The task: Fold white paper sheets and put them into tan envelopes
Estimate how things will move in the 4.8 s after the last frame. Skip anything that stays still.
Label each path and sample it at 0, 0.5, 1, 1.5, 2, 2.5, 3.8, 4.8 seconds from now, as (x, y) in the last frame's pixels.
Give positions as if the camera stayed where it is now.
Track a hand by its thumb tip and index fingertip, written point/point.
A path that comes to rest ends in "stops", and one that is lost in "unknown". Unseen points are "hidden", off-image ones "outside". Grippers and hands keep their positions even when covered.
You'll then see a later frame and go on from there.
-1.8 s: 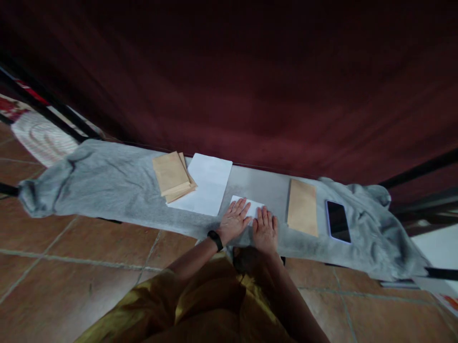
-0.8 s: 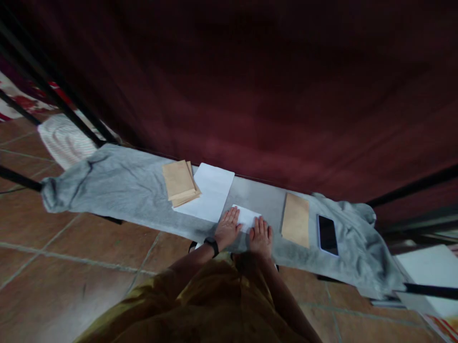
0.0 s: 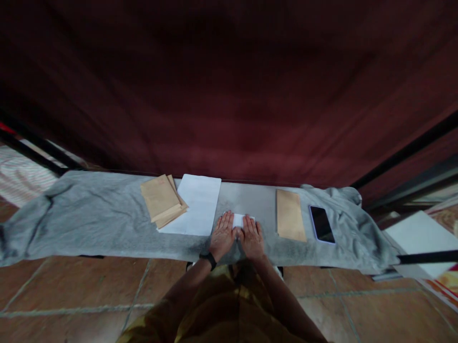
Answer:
left hand: (234, 229)/(233, 216) (235, 228)/(230, 215) (241, 235)/(241, 221) (240, 237)/(240, 222) (242, 234)/(241, 221) (238, 228)/(235, 215) (238, 218)/(238, 214) (235, 237)/(242, 234)
right hand: (241, 231)/(244, 219) (251, 233)/(253, 220) (250, 232)/(253, 220) (245, 235)/(247, 222) (249, 235)/(250, 222) (249, 234)/(250, 221) (249, 234)/(251, 221) (262, 234)/(258, 222)

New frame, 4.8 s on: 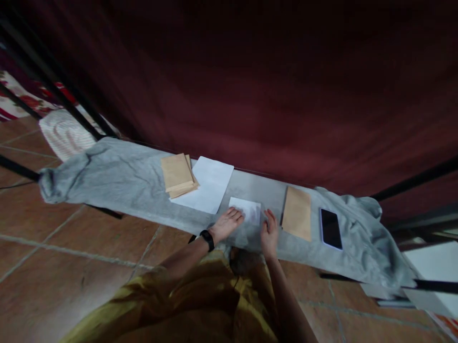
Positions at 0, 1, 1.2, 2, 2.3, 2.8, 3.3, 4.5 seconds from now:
left hand: (238, 220)/(246, 220) (241, 215)/(244, 204) (239, 214)/(243, 203) (251, 214)/(252, 203) (256, 215)/(255, 204) (240, 211)/(239, 199) (243, 211)/(239, 198) (238, 209)/(238, 199)
right hand: (266, 223)/(264, 211) (246, 213)/(246, 203) (243, 212)/(244, 202) (255, 220)/(259, 207) (257, 220)/(259, 208) (249, 213)/(254, 203) (251, 219)/(256, 207) (252, 230)/(255, 217)

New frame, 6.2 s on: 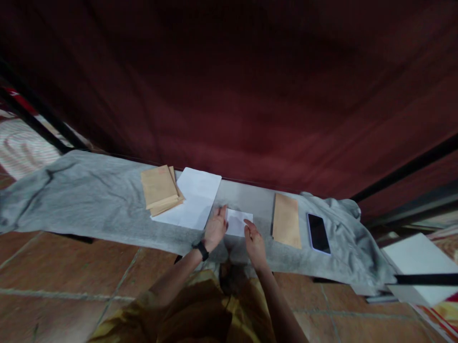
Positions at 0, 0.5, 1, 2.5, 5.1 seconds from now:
tan envelope: (158, 186) (158, 186) (158, 186) (158, 186) (180, 224)
left hand: (224, 221)/(227, 207) (234, 228)/(235, 215) (235, 233)/(232, 216) (236, 225)/(233, 211) (191, 241)/(186, 245)
right hand: (246, 228)/(242, 223) (237, 227)/(239, 216) (247, 231)/(252, 219) (243, 231)/(248, 219) (239, 231)/(242, 219)

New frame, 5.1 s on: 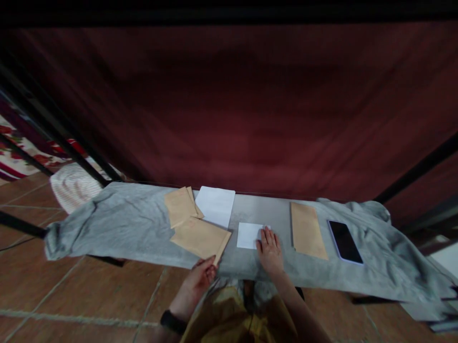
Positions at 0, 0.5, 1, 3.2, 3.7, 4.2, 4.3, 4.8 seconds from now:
folded white paper sheet: (253, 236) (256, 234) (256, 234) (256, 234) (256, 234) (256, 234) (258, 233) (264, 229)
tan envelope: (202, 239) (222, 249) (234, 247) (248, 263) (247, 262) (233, 244) (229, 242) (225, 244)
left hand: (214, 255)/(210, 260) (245, 272)/(247, 273) unknown
right hand: (258, 243)/(260, 231) (248, 258)/(243, 257) (254, 257)/(249, 253) unknown

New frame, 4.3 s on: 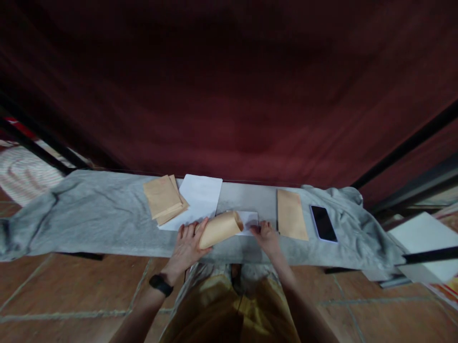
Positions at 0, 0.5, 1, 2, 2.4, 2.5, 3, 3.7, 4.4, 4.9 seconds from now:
tan envelope: (215, 232) (211, 234) (211, 235) (224, 235) (226, 234) (227, 233) (235, 210) stops
left hand: (209, 245)/(207, 219) (201, 250)/(200, 222) (202, 251)/(201, 223) (215, 250)/(218, 222) (216, 248)/(220, 221) (216, 247)/(220, 220) (226, 233)/(223, 229) (240, 229)/(236, 223) (239, 221)/(241, 208) (249, 209)/(248, 198)
right hand: (252, 228)/(257, 226) (262, 220)/(263, 223) (262, 226)/(262, 230) (244, 237)/(241, 240) (248, 233)/(247, 226) (248, 232)/(247, 229) (250, 230)/(248, 223) (246, 232)/(245, 225) (246, 237)/(242, 226) (249, 235)/(242, 225)

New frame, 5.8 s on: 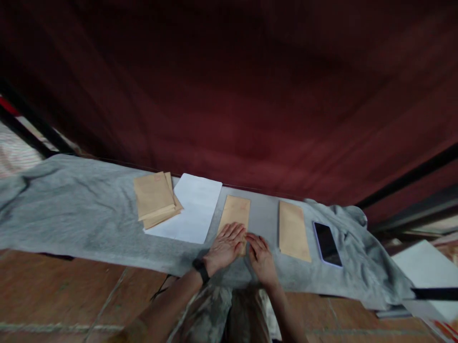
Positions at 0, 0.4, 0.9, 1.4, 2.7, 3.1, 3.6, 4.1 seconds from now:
left hand: (241, 244)/(247, 231) (241, 252)/(244, 237) (240, 245)/(243, 239) (234, 226)/(237, 214) (232, 239)/(237, 225) (247, 263)/(250, 241) (236, 248)/(243, 246) (239, 231)/(242, 221)
right hand: (251, 248)/(243, 238) (251, 248)/(243, 239) (247, 236)/(241, 231) (238, 220)/(238, 211) (240, 238)/(234, 226) (244, 220)/(244, 208) (240, 232)/(239, 218) (229, 261)/(227, 243)

